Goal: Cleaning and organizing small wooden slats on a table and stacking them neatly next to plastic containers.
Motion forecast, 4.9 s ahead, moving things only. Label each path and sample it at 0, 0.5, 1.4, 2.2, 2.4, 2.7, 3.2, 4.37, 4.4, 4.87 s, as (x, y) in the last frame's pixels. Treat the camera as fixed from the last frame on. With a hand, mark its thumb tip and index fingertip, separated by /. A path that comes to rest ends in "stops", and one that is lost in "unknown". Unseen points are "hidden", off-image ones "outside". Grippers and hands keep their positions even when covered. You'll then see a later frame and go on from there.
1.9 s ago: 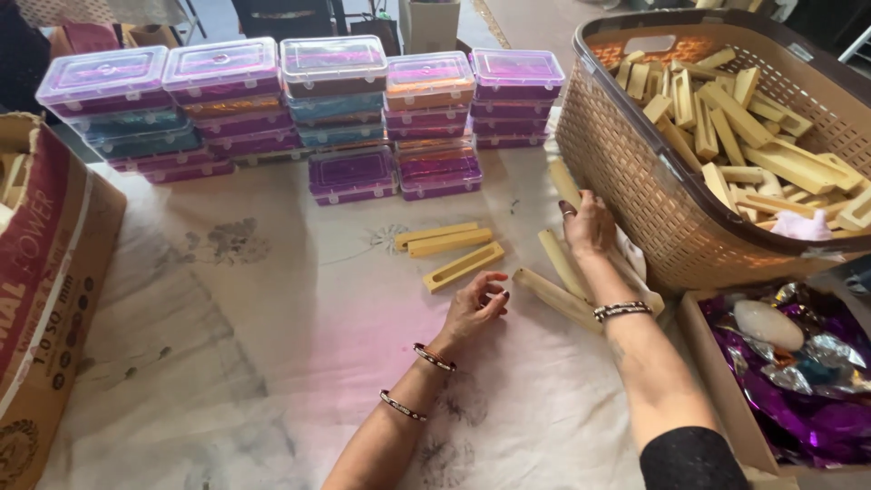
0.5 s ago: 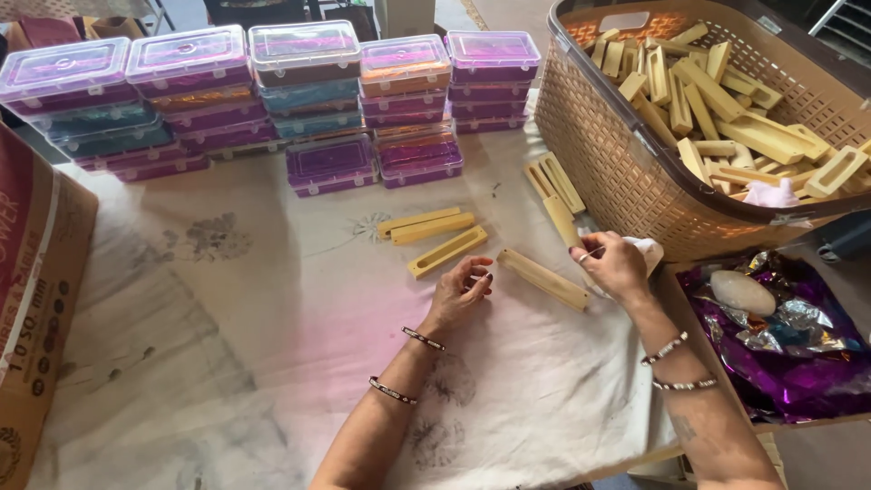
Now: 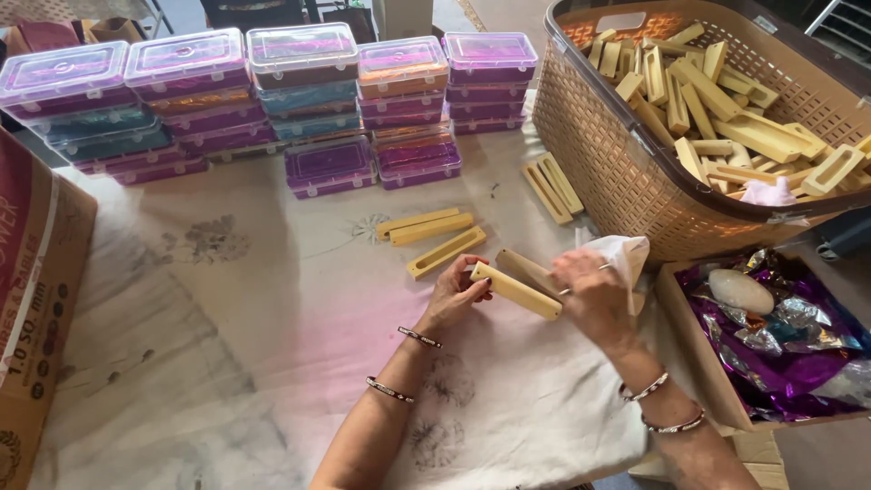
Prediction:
white wiping cloth: (616, 261) (627, 313) (665, 336) stops
slotted wooden slat: (758, 137) (758, 137) (758, 137) (758, 137) (758, 137) (758, 137) (758, 137) (756, 131) (755, 133) (785, 125)
pale yellow wooden slat: (516, 290) (517, 291) (587, 247) (617, 263) stops
tan wooden slat with holes: (533, 274) (533, 274) (533, 274) (570, 249) (574, 246) (575, 248) (573, 255) stops
left hand: (487, 281)/(487, 264) (486, 279)/(486, 265) (481, 280)/(484, 253) (496, 296)/(497, 272) (496, 294)/(498, 271) stops
right hand: (552, 282)/(555, 263) (647, 331)/(637, 323) (597, 281)/(607, 258) (579, 267)/(585, 245) (581, 267)/(591, 245) (574, 269)/(593, 247) (762, 131)/(757, 130) (762, 172)/(763, 158) (762, 169)/(765, 158) (807, 135)/(831, 122)

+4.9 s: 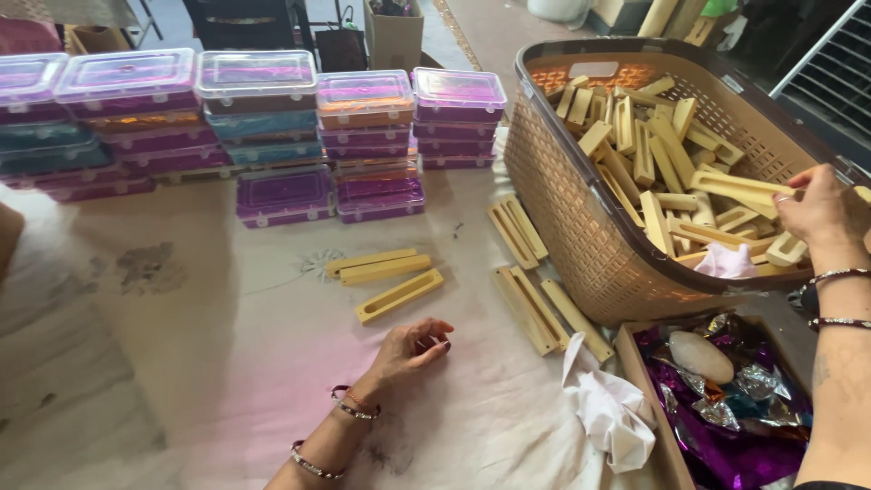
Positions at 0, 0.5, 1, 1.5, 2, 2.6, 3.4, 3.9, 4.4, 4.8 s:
white wiping cloth: (608, 411) (608, 411) (608, 411) (573, 369) (529, 375) (423, 332) (480, 327) (394, 366) (431, 334) (466, 322)
slotted wooden slat: (746, 191) (720, 133) (439, 329) (429, 337) (409, 337) (391, 338) (417, 337) (446, 349) (425, 356) (431, 365)
left hand: (444, 346)/(446, 333) (421, 319)/(416, 304) (392, 308)/(391, 282) (434, 345)/(423, 323) (447, 345)/(446, 319) (415, 310)/(442, 311) (406, 348)/(390, 327) (411, 369)/(404, 344) (413, 362)/(406, 357) (415, 367)/(408, 357)
right hand: (767, 201)/(791, 190) (740, 200)/(740, 209) (481, 308)/(482, 297) (567, 378)/(583, 347) (531, 382)/(543, 379) (413, 361)/(415, 315) (476, 303)/(486, 289) (409, 352)/(402, 332) (439, 321)/(444, 306) (466, 307)/(472, 301)

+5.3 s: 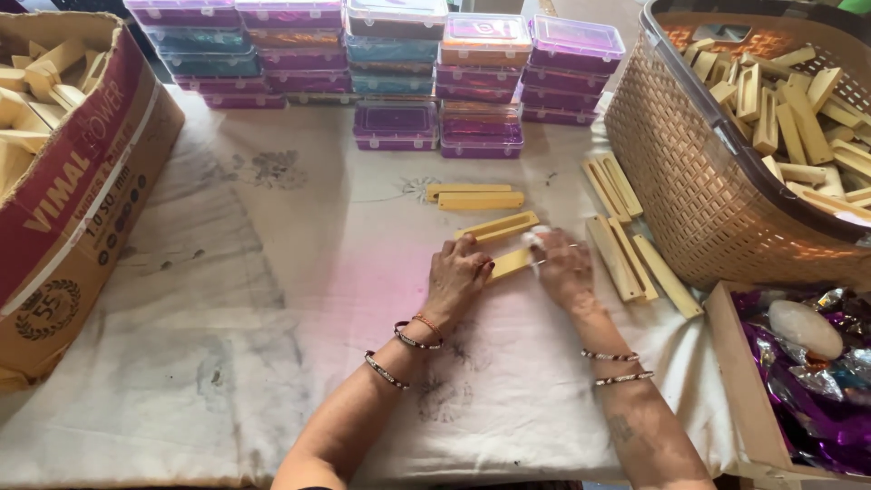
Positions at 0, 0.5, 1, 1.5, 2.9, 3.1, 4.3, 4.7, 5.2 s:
white wiping cloth: (535, 242) (507, 252) (496, 260) (534, 236) (489, 266) (538, 248) (502, 257) (535, 240) (549, 246)
left hand: (492, 267)/(487, 263) (500, 284)/(484, 264) (490, 262)/(485, 263) (497, 275)/(490, 263) (489, 275)/(485, 256) (490, 262)/(489, 256) (485, 265)/(486, 257) (486, 267)/(483, 265) (498, 279)/(486, 268)
right hand: (528, 250)/(535, 237) (509, 264)/(513, 246) (504, 265)/(506, 244) (535, 241)/(548, 235) (498, 265)/(505, 245) (542, 251)/(546, 245) (512, 265)/(507, 251) (538, 244)/(537, 230) (556, 241)/(558, 232)

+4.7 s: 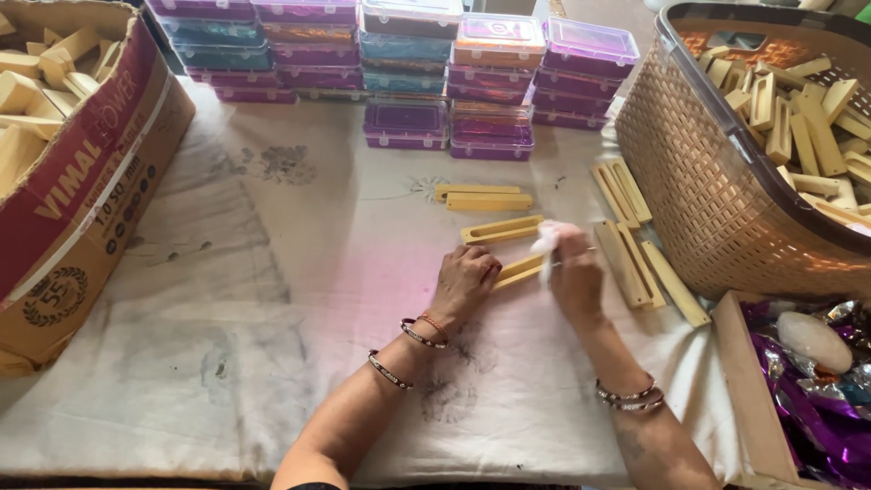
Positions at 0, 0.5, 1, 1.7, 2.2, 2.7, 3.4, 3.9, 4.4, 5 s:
white wiping cloth: (547, 242) (560, 248) (537, 253) (548, 247) (551, 257) (503, 271) (517, 263) (508, 264) (572, 250) (565, 250)
slotted wooden slat: (519, 269) (524, 268) (519, 269) (406, 202) (402, 209) stops
slotted wooden slat: (502, 229) (502, 229) (502, 229) (502, 229) (503, 235) (538, 266) (529, 263) (539, 266) (531, 260) (530, 262)
left hand: (496, 267)/(493, 265) (509, 280)/(497, 268) (506, 287)/(493, 267) (418, 224)/(395, 206) (478, 265)/(476, 247) (503, 284)/(497, 233) (495, 274)/(497, 259) (494, 260)/(493, 255) (506, 281)/(493, 263) (506, 279)/(492, 268)
right hand: (549, 246)/(549, 232) (567, 244)/(570, 235) (544, 258)/(544, 246) (555, 250)/(553, 227) (544, 260)/(546, 248) (526, 275)/(504, 251) (537, 264)/(520, 248) (527, 265)/(513, 246) (579, 249)/(574, 235) (566, 250)/(567, 236)

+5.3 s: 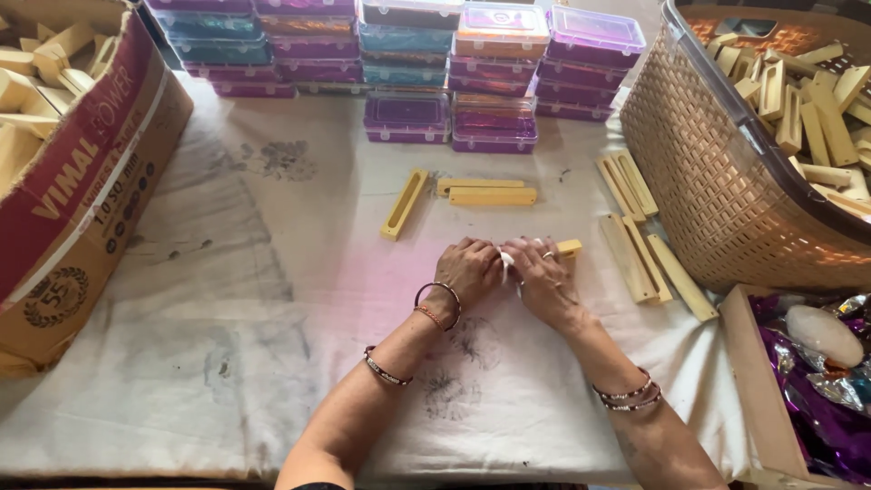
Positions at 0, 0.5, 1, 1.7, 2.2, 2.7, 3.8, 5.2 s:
white wiping cloth: (508, 263) (554, 239) (563, 242) (574, 241) (551, 248) (506, 249) (508, 250) (536, 242)
slotted wooden slat: (539, 253) (527, 259) (528, 256) (534, 256) (521, 261) (535, 257) (521, 263) (518, 259)
left hand: (501, 260)/(497, 257) (498, 258)/(497, 259) (507, 273)/(497, 255) (501, 266)/(488, 263) (491, 259)/(488, 259) (514, 259)/(511, 226) (502, 281)/(487, 259) (496, 269)/(492, 257)
right hand: (524, 259)/(513, 241) (559, 247)/(560, 225) (568, 242)/(568, 223) (576, 239)/(579, 221) (558, 253)/(552, 238) (521, 267)/(520, 236) (520, 266)/(522, 248) (548, 249)/(547, 243)

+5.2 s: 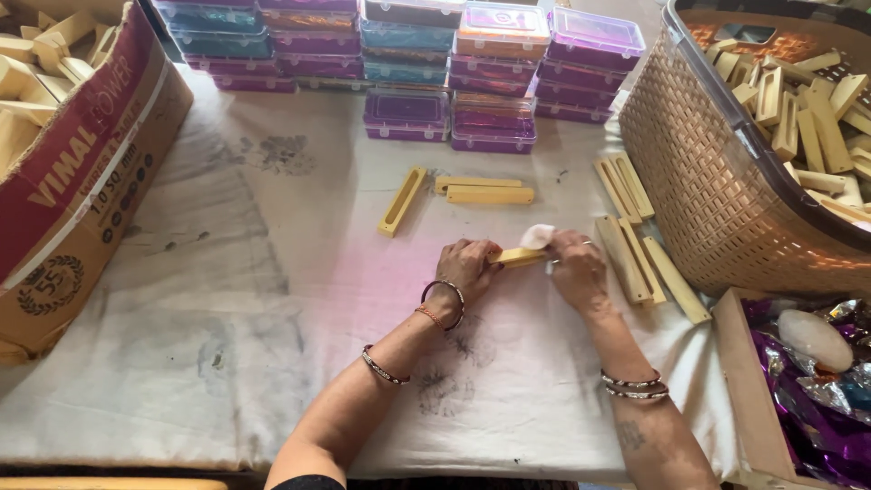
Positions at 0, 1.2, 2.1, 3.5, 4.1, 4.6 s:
white wiping cloth: (539, 240) (538, 246) (497, 253) (497, 256) (495, 253) (536, 221)
left hand: (498, 266)/(495, 253) (500, 275)/(490, 252) (509, 282)/(492, 258) (500, 276)/(488, 246) (497, 262)/(490, 249) (509, 277)/(494, 253)
right hand: (551, 246)/(550, 240) (545, 284)/(534, 242) (518, 273)/(510, 252) (529, 265)/(502, 247) (530, 265)/(515, 242) (558, 248)/(551, 227)

